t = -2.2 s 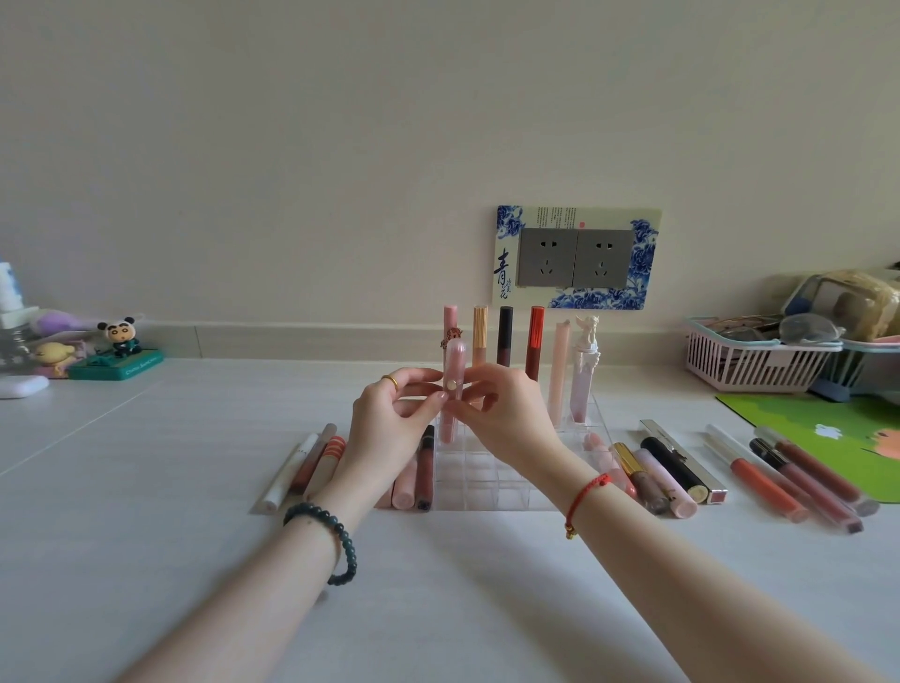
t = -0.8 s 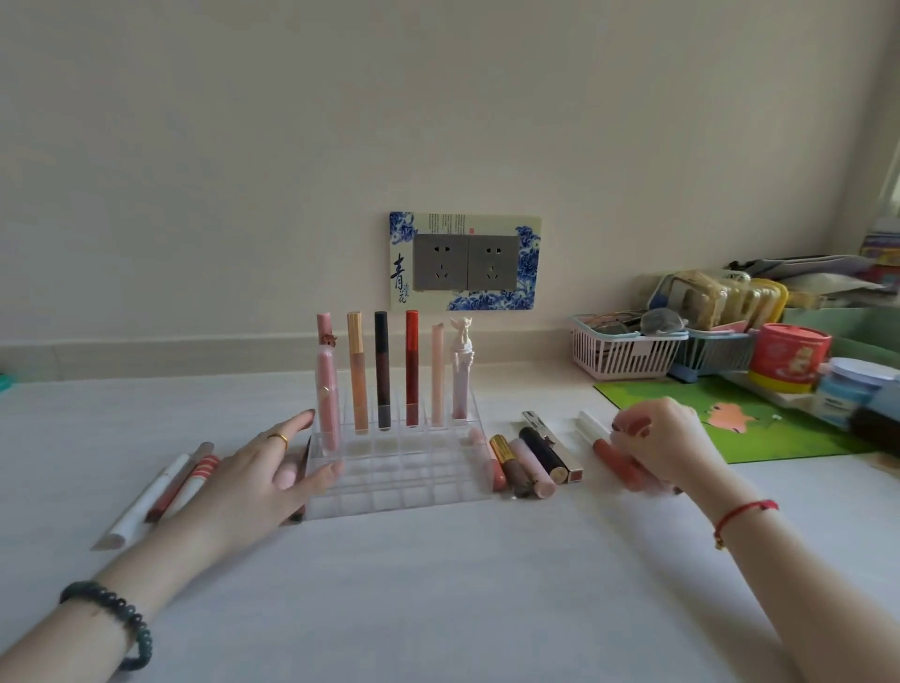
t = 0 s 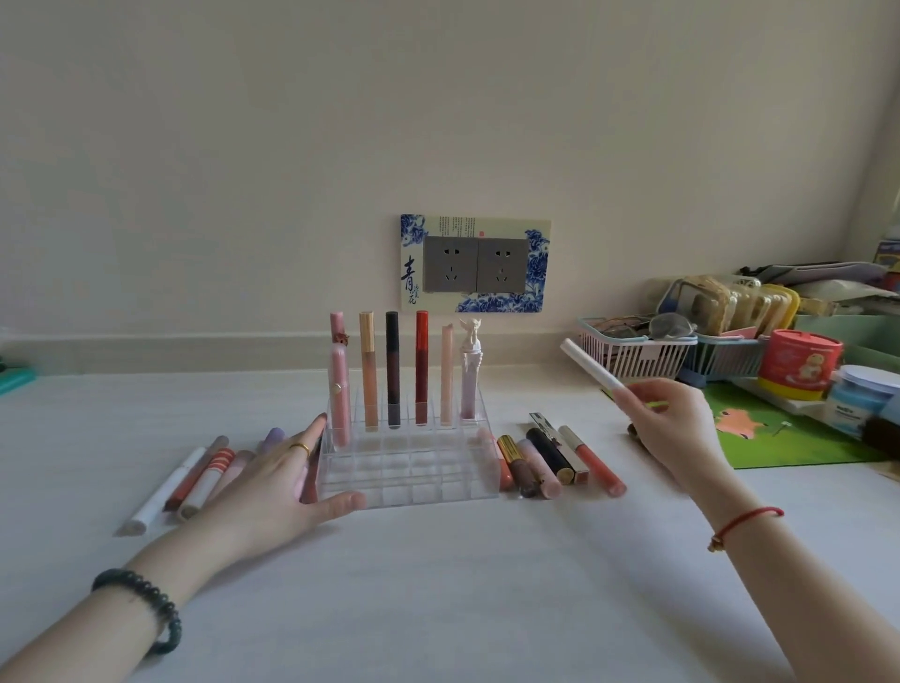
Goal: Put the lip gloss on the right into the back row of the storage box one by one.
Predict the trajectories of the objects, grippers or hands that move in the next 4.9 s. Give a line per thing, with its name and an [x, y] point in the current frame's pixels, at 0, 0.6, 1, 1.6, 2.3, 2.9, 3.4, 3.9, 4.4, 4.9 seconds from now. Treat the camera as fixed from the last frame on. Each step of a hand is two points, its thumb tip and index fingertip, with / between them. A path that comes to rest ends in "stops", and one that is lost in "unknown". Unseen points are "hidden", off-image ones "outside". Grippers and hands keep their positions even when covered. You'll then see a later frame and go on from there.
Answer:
slim white and pink gradient lip gloss: [602, 373] [386, 370] [370, 393] stops
square silver lip gloss: [560, 446] [560, 446] [560, 446] [560, 446] [560, 446] [560, 446] [553, 439] [557, 435] [492, 348] [401, 376]
left hand: [368, 500]/[327, 408] [364, 495]/[325, 409] [365, 484]/[328, 405] [366, 474]/[330, 401] [365, 472]/[328, 407] [358, 483]/[324, 407] [357, 481]/[325, 409] [359, 481]/[325, 410] [362, 483]/[326, 407] [366, 476]/[332, 408]
right hand: [613, 388]/[614, 390] [393, 340]/[390, 344] [363, 363]/[372, 373] [361, 385]/[370, 377] [365, 394]/[373, 380] [530, 359]/[528, 346] [561, 435]/[571, 452] [564, 436]/[579, 434] [474, 370]/[477, 366] [393, 383]/[407, 383]

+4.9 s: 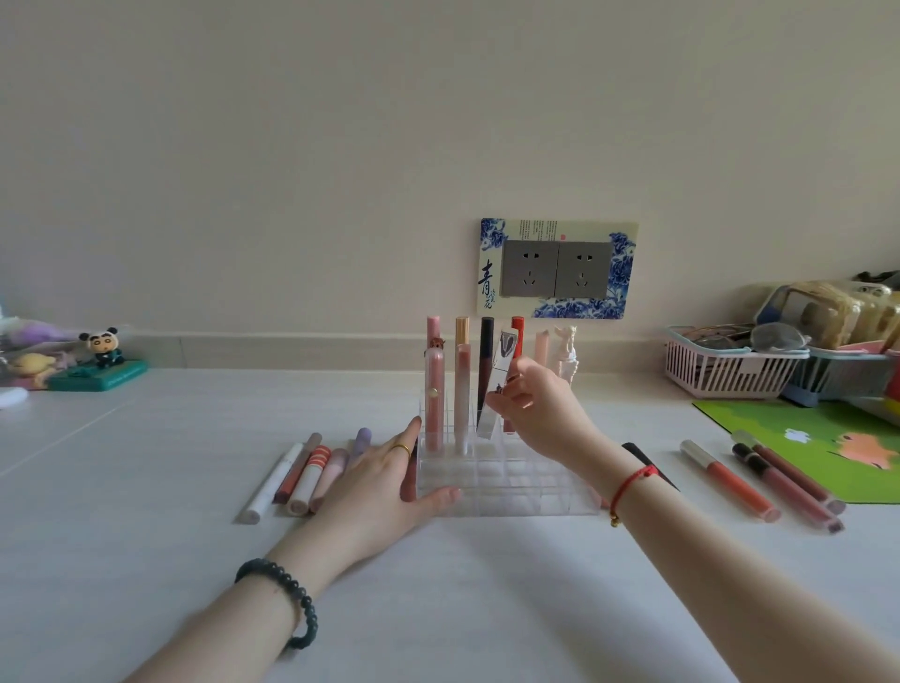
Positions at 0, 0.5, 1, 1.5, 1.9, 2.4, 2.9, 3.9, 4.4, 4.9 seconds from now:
square silver lip gloss: [496, 383] [491, 395] stops
coral lip gloss with white cap: [731, 480] [731, 480] [731, 480] [731, 480] [731, 480] [731, 480] [731, 467] [527, 379] [519, 405] [515, 404]
right hand: [487, 390]/[502, 390] [483, 405]/[491, 407] [481, 408]/[485, 390] [480, 367]/[493, 358] [484, 372]/[495, 364] [674, 386]/[676, 377] [722, 461]/[719, 448] [522, 371]/[523, 361] [514, 398]/[517, 386] [511, 398]/[512, 389]

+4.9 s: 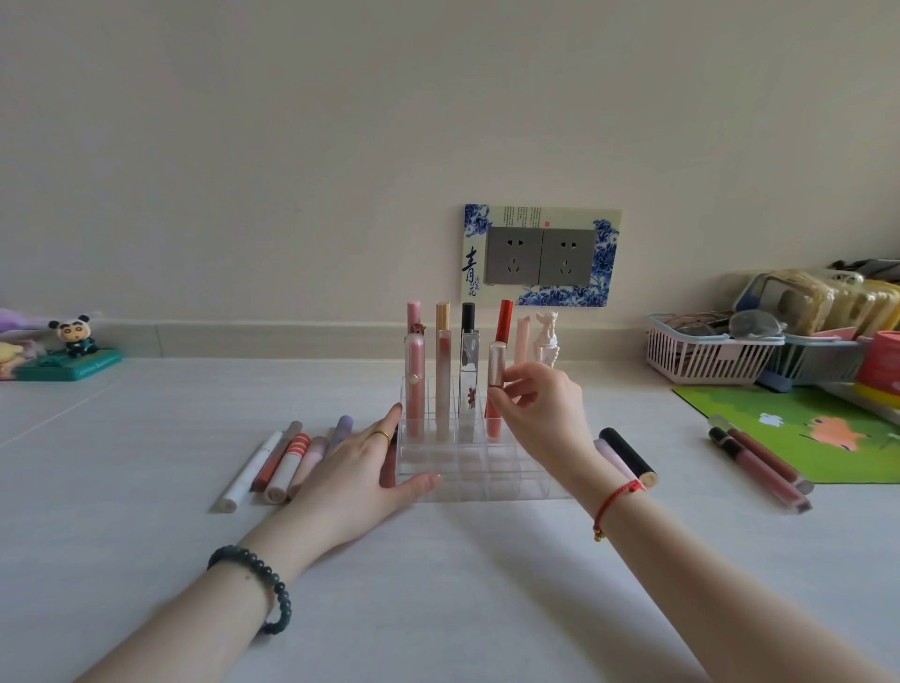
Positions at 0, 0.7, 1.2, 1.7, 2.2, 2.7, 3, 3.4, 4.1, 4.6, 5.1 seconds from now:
dark rose lip gloss with frosted cap: [762, 453] [762, 453] [761, 453] [759, 453] [748, 451] [749, 452] [732, 348] [558, 346] [528, 385] stops
right hand: [492, 384]/[493, 375] [515, 362]/[525, 349] [719, 414]/[725, 404] [747, 433]/[765, 465] [735, 434]/[771, 468] [733, 436]/[780, 433] [720, 360]/[702, 360] [546, 362]/[548, 355] [520, 394]/[519, 409] [518, 391]/[520, 403] [689, 376]/[689, 373]

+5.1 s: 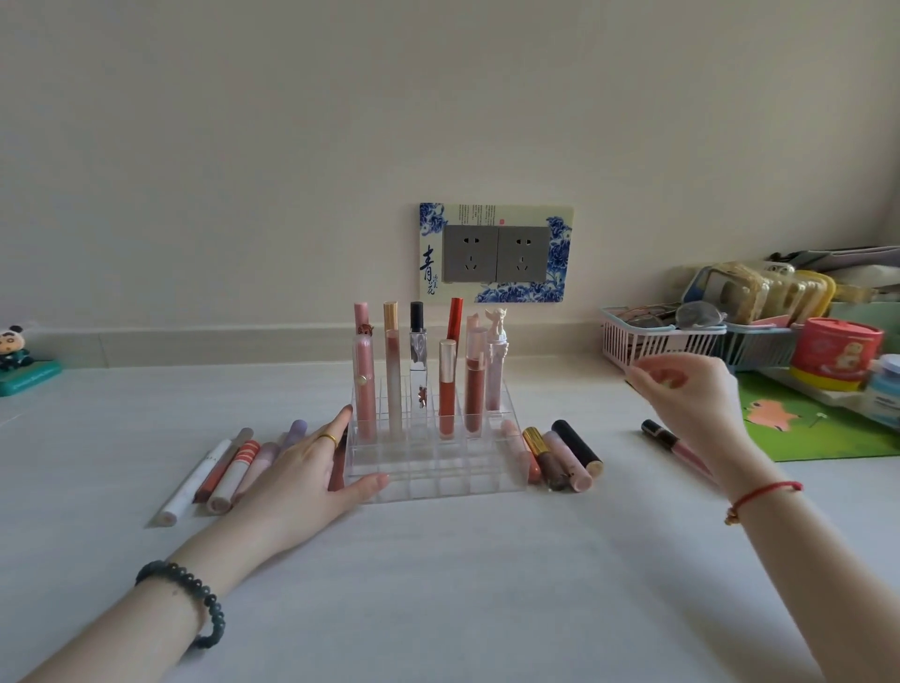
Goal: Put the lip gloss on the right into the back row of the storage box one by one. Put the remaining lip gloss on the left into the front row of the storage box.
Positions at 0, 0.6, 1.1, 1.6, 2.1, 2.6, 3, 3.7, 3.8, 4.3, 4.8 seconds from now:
pink lip gloss with black cap: [683, 452] [690, 454] [546, 347] [502, 372] [501, 382] stops
left hand: [388, 471]/[353, 404] [389, 476]/[350, 399] [389, 475]/[352, 401] [390, 473]/[354, 405] [390, 473]/[356, 407] [390, 472]/[349, 402] [377, 453]/[350, 392] [344, 414]/[332, 428] [346, 418]/[334, 428] [358, 431]/[335, 429] [349, 401]/[339, 414]
right hand: [631, 366]/[632, 363] [679, 453]/[696, 455] [539, 345]/[538, 339] [495, 368]/[498, 362] [492, 378]/[498, 371] [493, 381]/[507, 367] [587, 344]/[582, 346] [589, 364]/[573, 370] [588, 363]/[573, 370] [589, 357]/[573, 365] [590, 355]/[572, 363]

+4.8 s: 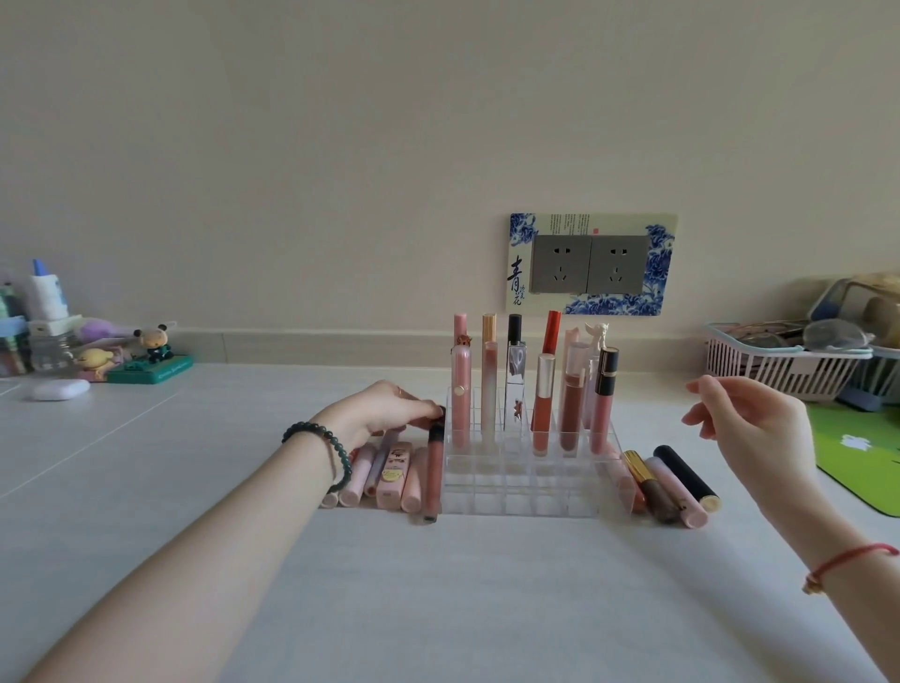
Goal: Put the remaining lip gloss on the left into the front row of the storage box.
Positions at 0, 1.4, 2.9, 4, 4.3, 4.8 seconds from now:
brownish red lip gloss with black cap: [435, 463] [451, 409] [442, 430] stops
lavender lip gloss tube: [380, 462] [380, 462] [380, 462] [381, 396] [432, 394] [496, 395]
left hand: [442, 409]/[430, 421] [466, 409]/[464, 399] [357, 375]/[362, 381] [382, 340]/[383, 348] [429, 345]/[435, 342] [492, 402]/[500, 380]
right hand: [707, 378]/[684, 385] [453, 420]/[454, 414] [476, 418]/[485, 402] [478, 426]/[477, 416] [445, 441]/[446, 416] [489, 417]/[489, 399]

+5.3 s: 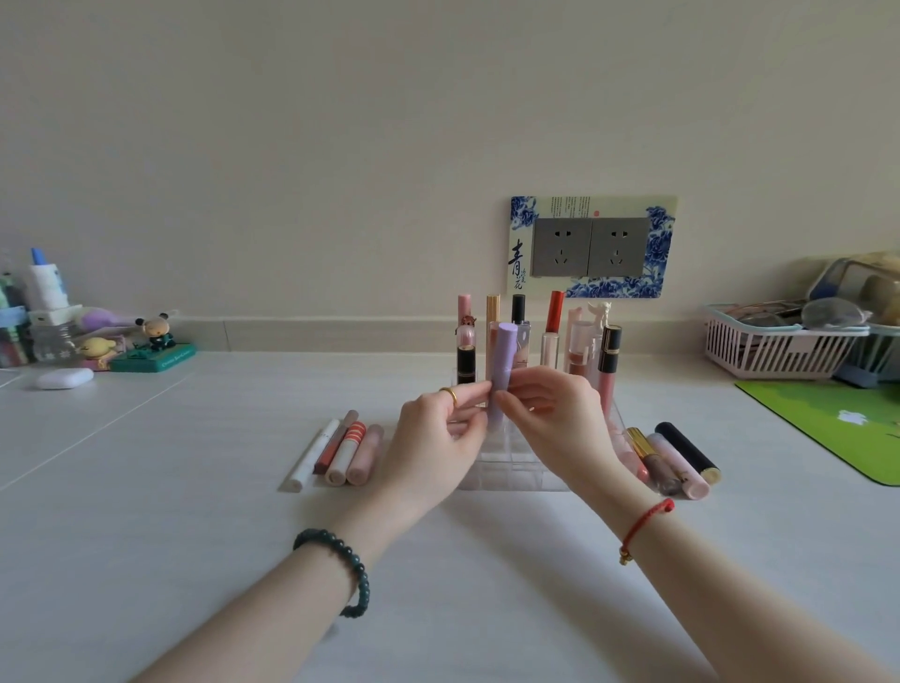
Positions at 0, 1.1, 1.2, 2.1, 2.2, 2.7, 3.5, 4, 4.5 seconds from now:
lavender lip gloss tube: [501, 376] [494, 404] stops
red lip gloss with metallic pink cap: [336, 442] [336, 442] [336, 442] [336, 442] [336, 442] [330, 436] [439, 397] [545, 361] [524, 407]
left hand: [480, 410]/[490, 376] [476, 419]/[486, 393] [476, 419]/[488, 394] [342, 378]/[340, 382] [345, 401]/[336, 405] [358, 399]/[345, 426] [438, 342]/[458, 359] [429, 358]/[432, 353] [371, 371]/[377, 373]
right hand: [497, 394]/[494, 377] [491, 408]/[483, 397] [492, 406]/[484, 398] [522, 379]/[516, 370] [526, 375]/[519, 371] [531, 370]/[520, 374] [441, 413]/[446, 397] [535, 371]/[544, 350] [521, 402]/[525, 386]

